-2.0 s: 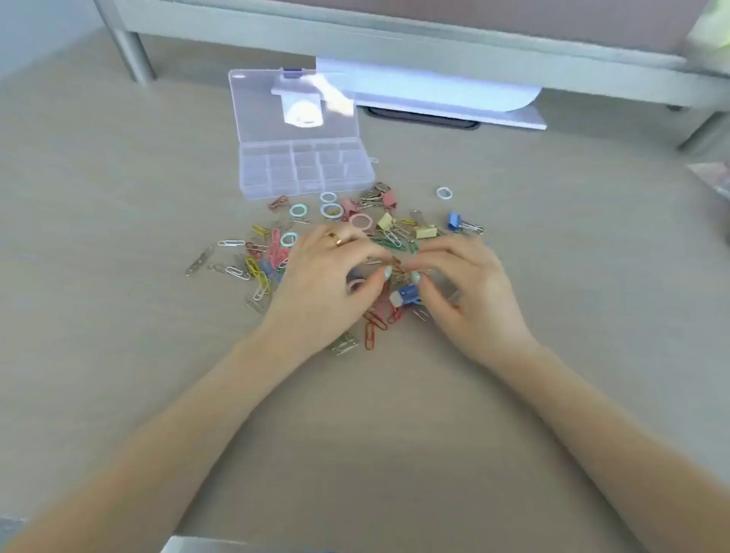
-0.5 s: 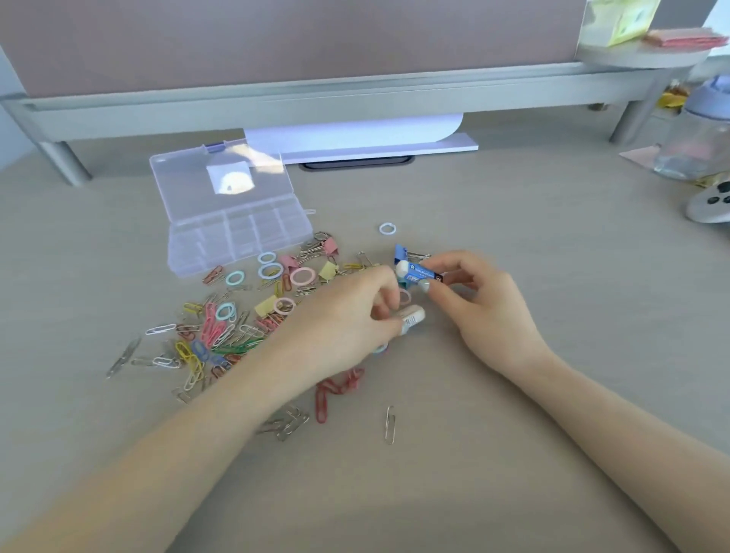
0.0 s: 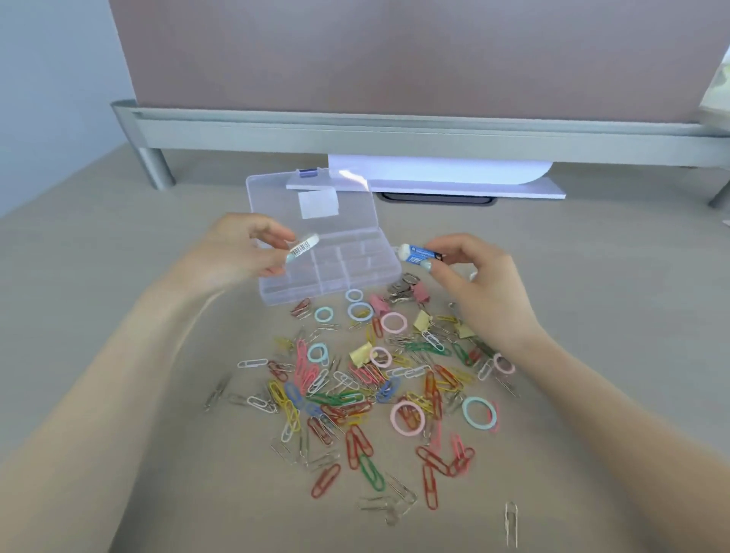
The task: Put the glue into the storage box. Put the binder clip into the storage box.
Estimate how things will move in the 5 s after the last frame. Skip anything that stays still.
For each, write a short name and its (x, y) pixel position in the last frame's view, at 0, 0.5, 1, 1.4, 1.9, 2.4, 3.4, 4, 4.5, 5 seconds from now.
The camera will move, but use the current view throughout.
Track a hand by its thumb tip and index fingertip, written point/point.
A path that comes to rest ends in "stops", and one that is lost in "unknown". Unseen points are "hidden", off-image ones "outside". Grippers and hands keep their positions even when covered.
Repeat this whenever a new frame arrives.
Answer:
blue-sleeved white eraser: (420, 254) (300, 228) (283, 248) (281, 249) (277, 256) (273, 262) stops
white eraser with barcode: (302, 246) (281, 248) (286, 255) (285, 271) stops
pink binder clip: (379, 306) (379, 306) (379, 306) (379, 306) (379, 306) (383, 311) (327, 256) (322, 264) stops
pink binder clip: (420, 293) (420, 293) (420, 293) (420, 293) (420, 293) (432, 299) (373, 242) (379, 252) stops
left hand: (289, 257)/(299, 242) (269, 246)/(277, 242) (266, 248)/(280, 236) (269, 245)/(274, 247) (318, 237)/(323, 240) (391, 305)/(394, 306) (321, 253)/(327, 254) (310, 255)/(314, 264) (312, 258)/(322, 260) (429, 325)/(451, 309)
right hand: (427, 259)/(422, 247) (317, 229)/(309, 228) (301, 242)/(295, 246) (311, 245)/(290, 245) (404, 246)/(396, 251) (429, 303)/(417, 299) (374, 241)/(366, 243) (381, 252)/(368, 249) (390, 250)/(376, 249) (458, 322)/(481, 311)

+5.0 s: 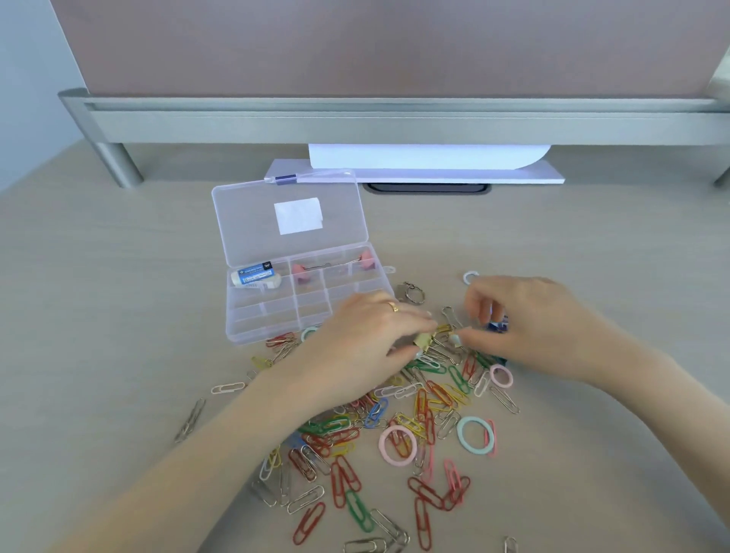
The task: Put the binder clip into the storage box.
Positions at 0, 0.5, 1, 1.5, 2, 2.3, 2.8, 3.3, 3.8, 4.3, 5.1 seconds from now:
yellow binder clip: (423, 340) (426, 346) (345, 261) (337, 279) (333, 281) stops
yellow binder clip: (464, 336) (463, 336) (465, 287) (373, 265) (380, 274) (378, 275) stops
yellow binder clip: (348, 373) (348, 373) (348, 373) (348, 373) (348, 373) (348, 373) (348, 373) (345, 373) (353, 380) (327, 300) (310, 268)
teal binder clip: (502, 351) (502, 351) (502, 351) (502, 351) (502, 351) (502, 351) (502, 351) (499, 353) (513, 357) (485, 305) (354, 256)
left hand: (422, 340)/(445, 319) (427, 346)/(442, 334) (343, 258)/(356, 255) (328, 275)/(339, 271) (325, 276)/(334, 281) (325, 279)/(337, 280) (319, 293)/(337, 276) (341, 383)/(376, 362) (357, 393)/(367, 374) (340, 299)/(347, 298) (302, 260)/(311, 256)
right hand: (453, 336)/(478, 322) (440, 334)/(464, 321) (459, 297)/(461, 288) (376, 262)/(364, 262) (381, 276)/(361, 266) (380, 282)/(360, 274) (390, 284)/(367, 266) (489, 348)/(483, 349) (501, 374)/(491, 354) (483, 318)/(470, 308) (358, 254)/(343, 257)

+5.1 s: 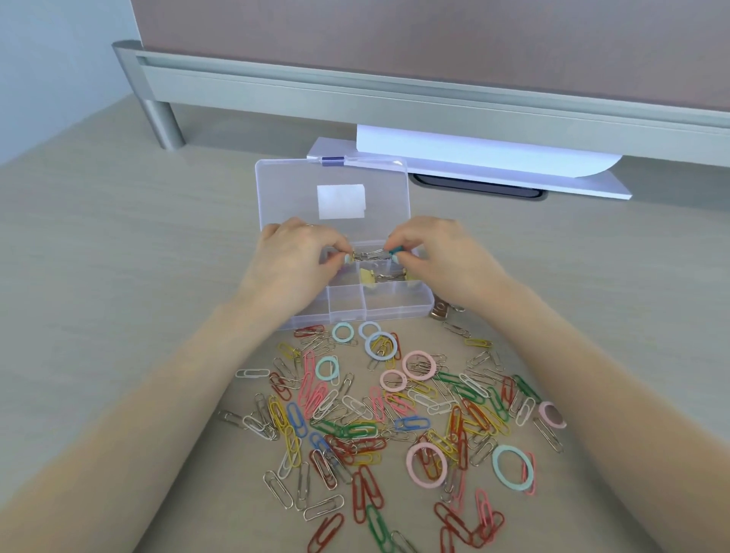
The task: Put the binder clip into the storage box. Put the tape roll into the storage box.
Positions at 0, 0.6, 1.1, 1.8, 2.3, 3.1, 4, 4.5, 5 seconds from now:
blue binder clip: (552, 347) (552, 347) (552, 347) (548, 343) (367, 245) (369, 255) (367, 253) (364, 258) hidden
blue binder clip: (587, 390) (587, 390) (587, 390) (591, 386) (537, 310) (415, 275) (405, 273) (406, 273) hidden
left hand: (340, 248)/(350, 245) (340, 252)/(351, 250) (452, 318)/(453, 318) (543, 341)/(556, 335) (360, 241)/(373, 230) (355, 252)/(370, 249) (341, 245)/(371, 246) (339, 253)/(371, 247) (327, 280)/(345, 265)
right hand: (400, 250)/(384, 251) (431, 253)/(399, 215) (572, 321)/(579, 287) (584, 395)/(579, 365) (532, 320)/(535, 306) (409, 273)/(397, 267) (393, 275)/(387, 246) (391, 274)/(387, 247) (405, 299)/(391, 293)

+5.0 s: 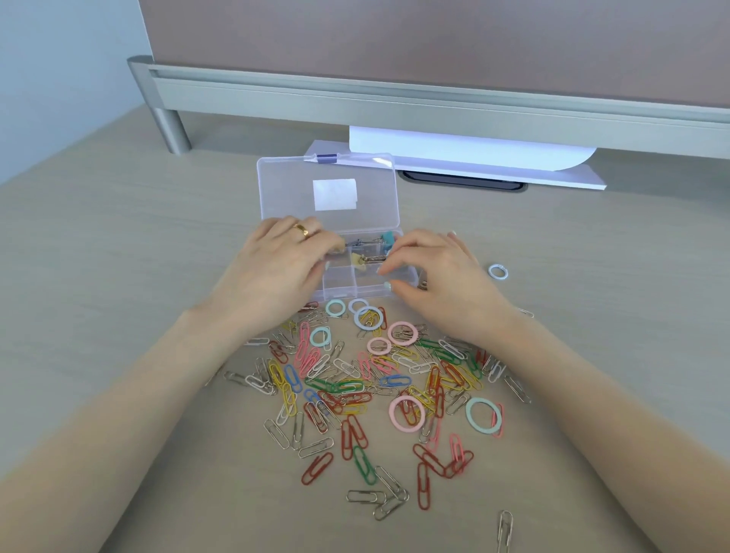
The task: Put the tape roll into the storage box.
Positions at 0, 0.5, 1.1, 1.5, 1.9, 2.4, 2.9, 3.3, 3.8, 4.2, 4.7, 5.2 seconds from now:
small mint ring: (319, 337) (322, 337) (326, 338) (315, 318) (310, 309) hidden hidden hidden hidden (340, 297) (388, 329) (421, 383)
small mint ring: (335, 308) (335, 308) (335, 308) (335, 308) (335, 308) (335, 308) (348, 312) (346, 312) (342, 316) (342, 294) (390, 327) (423, 382)
small pale blue ring: (359, 306) (359, 306) (364, 310) (375, 306) (389, 301) (468, 288) (521, 296) (494, 273) (473, 280) (450, 287) (406, 329) (503, 347)
small pale blue ring: (498, 271) (498, 271) (498, 271) (498, 271) (498, 271) (498, 271) (498, 271) (498, 271) (476, 279) (452, 287) (401, 329) (497, 347)
left hand: (319, 258)/(336, 246) (321, 330)/(321, 330) (318, 335)/(322, 335) (308, 313)/(309, 317) (303, 310)/(303, 310) (324, 311)/(326, 317) (320, 314)/(321, 327) (332, 304)/(334, 314) (330, 300)/(332, 310) (334, 291)/(337, 298) (396, 329)/(408, 330) (418, 374)/(413, 380)
right hand: (389, 276)/(377, 271) (363, 296)/(357, 297) (362, 301)/(368, 304) (375, 312)/(384, 311) (385, 317)/(392, 313) (469, 298)/(475, 297) (525, 300)/(529, 301) (496, 267)/(498, 269) (494, 275)/(505, 273) (452, 290)/(457, 294) (394, 344)/(398, 349) (490, 358)/(519, 371)

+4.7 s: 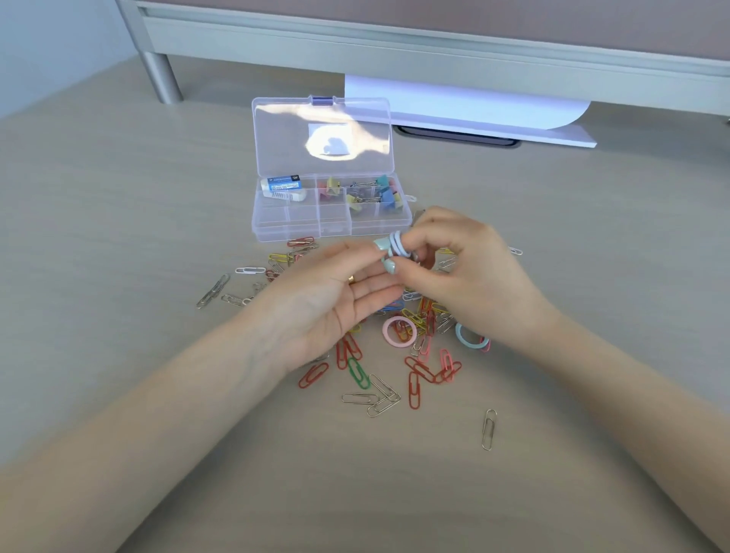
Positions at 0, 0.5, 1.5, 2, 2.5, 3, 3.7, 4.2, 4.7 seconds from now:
small mint ring: (382, 244) (413, 294) (387, 257) (382, 235) (346, 226) (328, 175) (330, 202) stops
small mint ring: (384, 243) (415, 293) (389, 256) (384, 234) (348, 226) (329, 173) (330, 201) stops
small pale blue ring: (399, 243) (491, 264) (527, 294) (402, 232) (354, 225) (332, 172) (331, 198) stops
small pale blue ring: (395, 244) (486, 266) (526, 298) (397, 234) (351, 225) (330, 173) (331, 199) stops
small pink ring: (386, 285) (386, 285) (383, 269) (381, 261) hidden hidden hidden (331, 209) (331, 209)
left hand: (390, 246)/(401, 246) (410, 289)/(406, 293) (386, 254)/(379, 268) (390, 235)/(414, 240) (345, 214)/(372, 223) (283, 178)/(281, 159) (224, 192)/(237, 169) (263, 204)/(286, 196) (413, 336)/(411, 332)
right hand: (387, 260)/(391, 265) (479, 279)/(506, 290) (518, 293)/(535, 299) (389, 251)/(403, 261) (340, 241)/(371, 251) (332, 185)/(355, 187) (339, 187)/(357, 198) (387, 238)/(392, 243) (411, 266)/(415, 267)

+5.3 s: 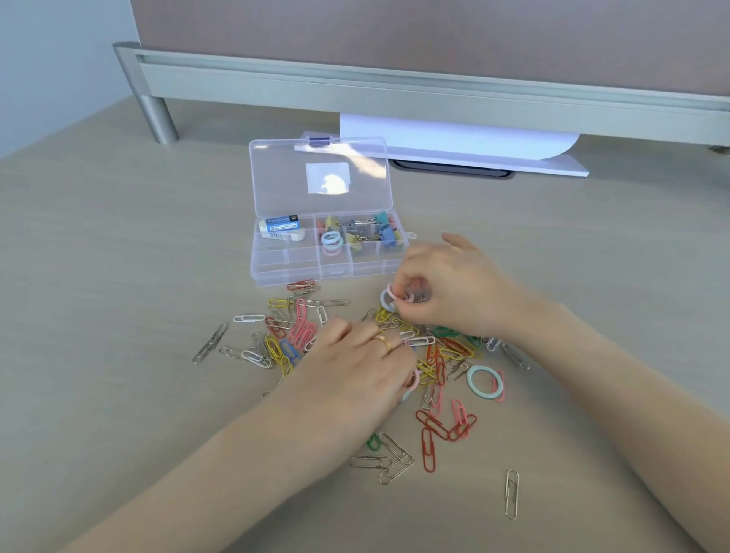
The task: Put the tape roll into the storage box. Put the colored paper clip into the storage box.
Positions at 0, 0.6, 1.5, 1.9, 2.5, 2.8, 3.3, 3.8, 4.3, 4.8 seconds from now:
medium pale blue ring: (389, 300) (404, 294) (476, 367) (413, 299) (328, 241) (323, 246) (332, 258) (339, 260) stops
medium pink ring: (399, 294) (406, 291) (483, 366) (418, 297) (332, 240) (327, 244) (331, 256) (338, 258) stops
large pink ring: (409, 384) (396, 320) (411, 329) (409, 319) (326, 245) (320, 251) (333, 264) (340, 266) stops
large mint ring: (485, 382) (485, 382) (472, 367) (406, 304) (327, 244) (320, 248) (332, 262) (339, 264) stops
metal key ring with clasp: (425, 260) (425, 260) (425, 260) (425, 260) hidden hidden hidden (426, 258) (444, 234) (382, 245)
left hand: (397, 374)/(389, 390) (399, 321)/(394, 335) (411, 320)/(423, 303) (403, 311)/(426, 298) (279, 255)/(282, 240) (289, 262)/(293, 248) (293, 273)/(297, 257) (297, 277)/(302, 257) (304, 288)/(305, 261) (314, 293)/(313, 260)
right hand: (390, 297)/(398, 299) (408, 296)/(415, 301) (483, 373)/(496, 379) (406, 319)/(419, 330) (339, 246)/(356, 255) (342, 255)/(354, 261) (349, 243)/(328, 247) (413, 279)/(400, 252) (419, 245)/(419, 236) (363, 248)/(381, 238)

